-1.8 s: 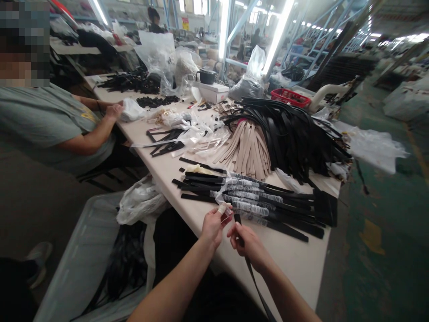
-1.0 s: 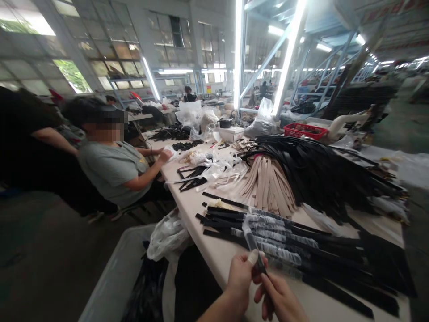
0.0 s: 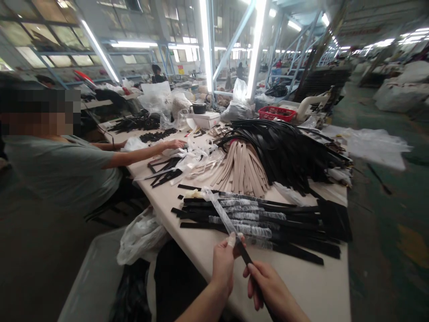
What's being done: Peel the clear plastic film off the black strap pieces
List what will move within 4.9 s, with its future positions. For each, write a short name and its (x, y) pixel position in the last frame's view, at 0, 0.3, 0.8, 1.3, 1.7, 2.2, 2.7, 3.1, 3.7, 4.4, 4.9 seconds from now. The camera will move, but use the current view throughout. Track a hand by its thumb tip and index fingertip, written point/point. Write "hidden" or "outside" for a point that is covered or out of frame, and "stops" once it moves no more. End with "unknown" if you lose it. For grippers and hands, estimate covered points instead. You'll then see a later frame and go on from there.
black strap: (247, 259) (249, 259) (253, 264) (257, 272) (253, 272) (253, 274) (253, 276) (252, 280) (240, 286) (282, 204) hidden
clear plastic film sleeve: (218, 207) (222, 206) (224, 211) (233, 222) (228, 218) (229, 222) (232, 231) (244, 260) (237, 275) (232, 213) hidden
left hand: (240, 238)/(247, 243) (242, 238)/(248, 241) (238, 223)/(249, 230) (251, 241)/(261, 250) (245, 240)/(252, 249) (242, 243)/(248, 245) (239, 239)/(244, 240) (215, 218)/(227, 220) (220, 200)/(221, 207) (227, 222)/(227, 215) (241, 220)/(240, 204)
right hand: (247, 257)/(243, 271) (250, 260)/(246, 273) (256, 269)/(250, 281) (257, 271)/(253, 285) (250, 268)/(248, 284) (253, 270)/(250, 288) (257, 264)/(251, 266) (232, 240)/(230, 245) (208, 198)/(208, 196) (361, 140)/(357, 143) (265, 173)/(269, 174)

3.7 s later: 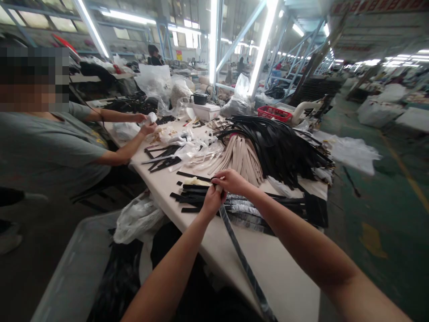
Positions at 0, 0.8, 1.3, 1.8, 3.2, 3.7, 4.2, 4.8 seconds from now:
black strap: (241, 255) (279, 191) hidden hidden hidden hidden hidden hidden
clear plastic film sleeve: (238, 248) (234, 197) hidden hidden hidden hidden hidden hidden
black strap: hidden hidden hidden hidden hidden (279, 226) (261, 214) (253, 216)
clear plastic film sleeve: hidden hidden hidden hidden (191, 148) (195, 155) (212, 161) (236, 194)
left hand: (224, 184)/(225, 191) (229, 204)/(229, 199) (239, 206)/(239, 191) (236, 204)/(237, 192) (189, 144)/(188, 146) (194, 155)/(194, 157) (215, 162)/(211, 159) (235, 191)/(233, 193)
right hand: (214, 181)/(214, 180) (348, 141)/(344, 143) (261, 168)/(264, 169) (257, 169)/(262, 166) unknown

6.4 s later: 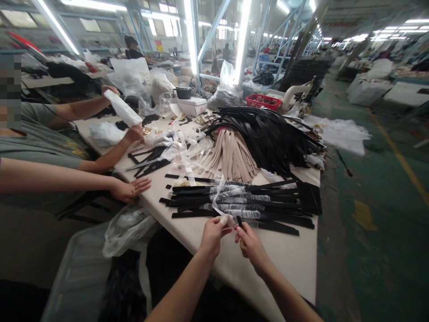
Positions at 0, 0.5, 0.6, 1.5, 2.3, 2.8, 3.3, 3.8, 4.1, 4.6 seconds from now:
black strap: hidden (239, 241) (238, 237) (235, 243) (236, 242) (236, 247) (243, 260) (237, 252) (241, 254) (238, 247)
clear plastic film sleeve: (217, 200) (218, 200) (217, 198) (215, 198) (210, 203) (202, 198) (215, 201) (215, 201) (216, 198) (207, 197)
left hand: (230, 218)/(231, 220) (232, 217)/(235, 221) (232, 218)/(235, 223) (225, 215)/(231, 215) (226, 219)/(234, 221) (223, 218)/(230, 218) (231, 229)/(240, 231) (225, 222)/(233, 223) (229, 229)/(239, 232) (227, 225)/(235, 223)

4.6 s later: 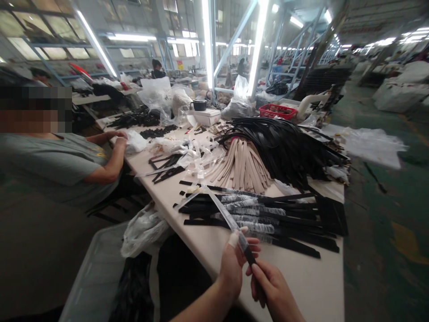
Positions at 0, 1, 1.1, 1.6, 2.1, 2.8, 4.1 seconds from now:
black strap: (251, 261) (253, 257) (255, 256) (253, 264) (250, 264) (247, 269) (226, 263)
clear plastic film sleeve: (220, 206) (220, 211) (223, 208) (233, 210) (231, 213) (231, 218) (223, 252)
left hand: (240, 236)/(248, 235) (248, 231)/(253, 242) (251, 232)/(252, 239) (248, 242)/(255, 250) (239, 234)/(247, 237) (242, 246)/(248, 247) (213, 187)/(220, 193)
right hand: (252, 264)/(248, 278) (260, 263)/(255, 265) (258, 262)/(256, 267) (253, 260)/(249, 272) (249, 265)/(244, 278) (245, 267)/(242, 283) (213, 182)/(211, 183)

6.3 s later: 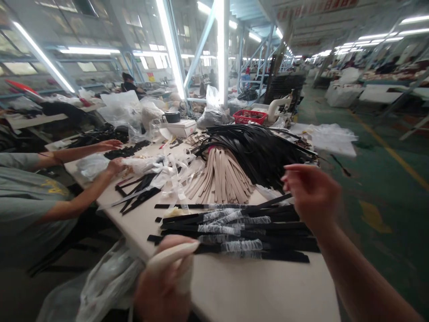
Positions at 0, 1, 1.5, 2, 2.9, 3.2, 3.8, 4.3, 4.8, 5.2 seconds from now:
black strap: hidden (245, 159) (248, 195) (254, 267) (237, 297) (229, 306) (231, 306) (230, 305) (226, 300) (227, 298)
clear plastic film sleeve: hidden (174, 190) (170, 197) (170, 198) (197, 224) stops
left hand: (200, 257)/(206, 248) (218, 252)/(222, 251) (166, 210)/(165, 211) (169, 202)/(170, 203) (211, 253)/(213, 252) (210, 240)/(211, 243) (208, 239)/(213, 238) (208, 238)/(209, 239) (207, 239)/(209, 241) (212, 243)/(213, 243)
right hand: (277, 176)/(275, 172) (247, 155)/(244, 156) unknown

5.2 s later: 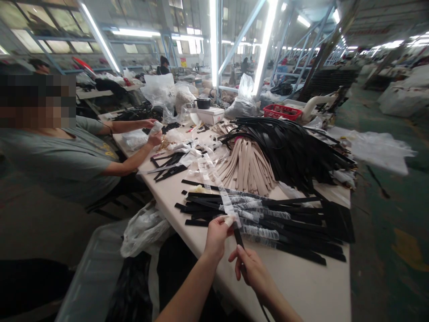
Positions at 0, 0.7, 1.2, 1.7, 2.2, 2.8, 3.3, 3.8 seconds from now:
black strap: (243, 264) (246, 264) (247, 259) (243, 265) (244, 269) (244, 273) stops
clear plastic film sleeve: (225, 197) (229, 205) (214, 201) (219, 204) (226, 206) (227, 214) (227, 214) (225, 218)
left hand: (235, 218)/(234, 219) (240, 237)/(240, 245) (229, 214)/(233, 220) (235, 230)/(242, 239) (235, 233)/(243, 241) (234, 231)/(242, 234) (233, 227)/(239, 229) (231, 228)/(236, 228)
right hand: (238, 245)/(231, 260) (242, 251)/(236, 259) (244, 255)/(240, 266) (240, 251)/(237, 262) (238, 255)/(236, 269) (238, 259)/(234, 271) (239, 264)/(234, 275) (240, 267)/(235, 281)

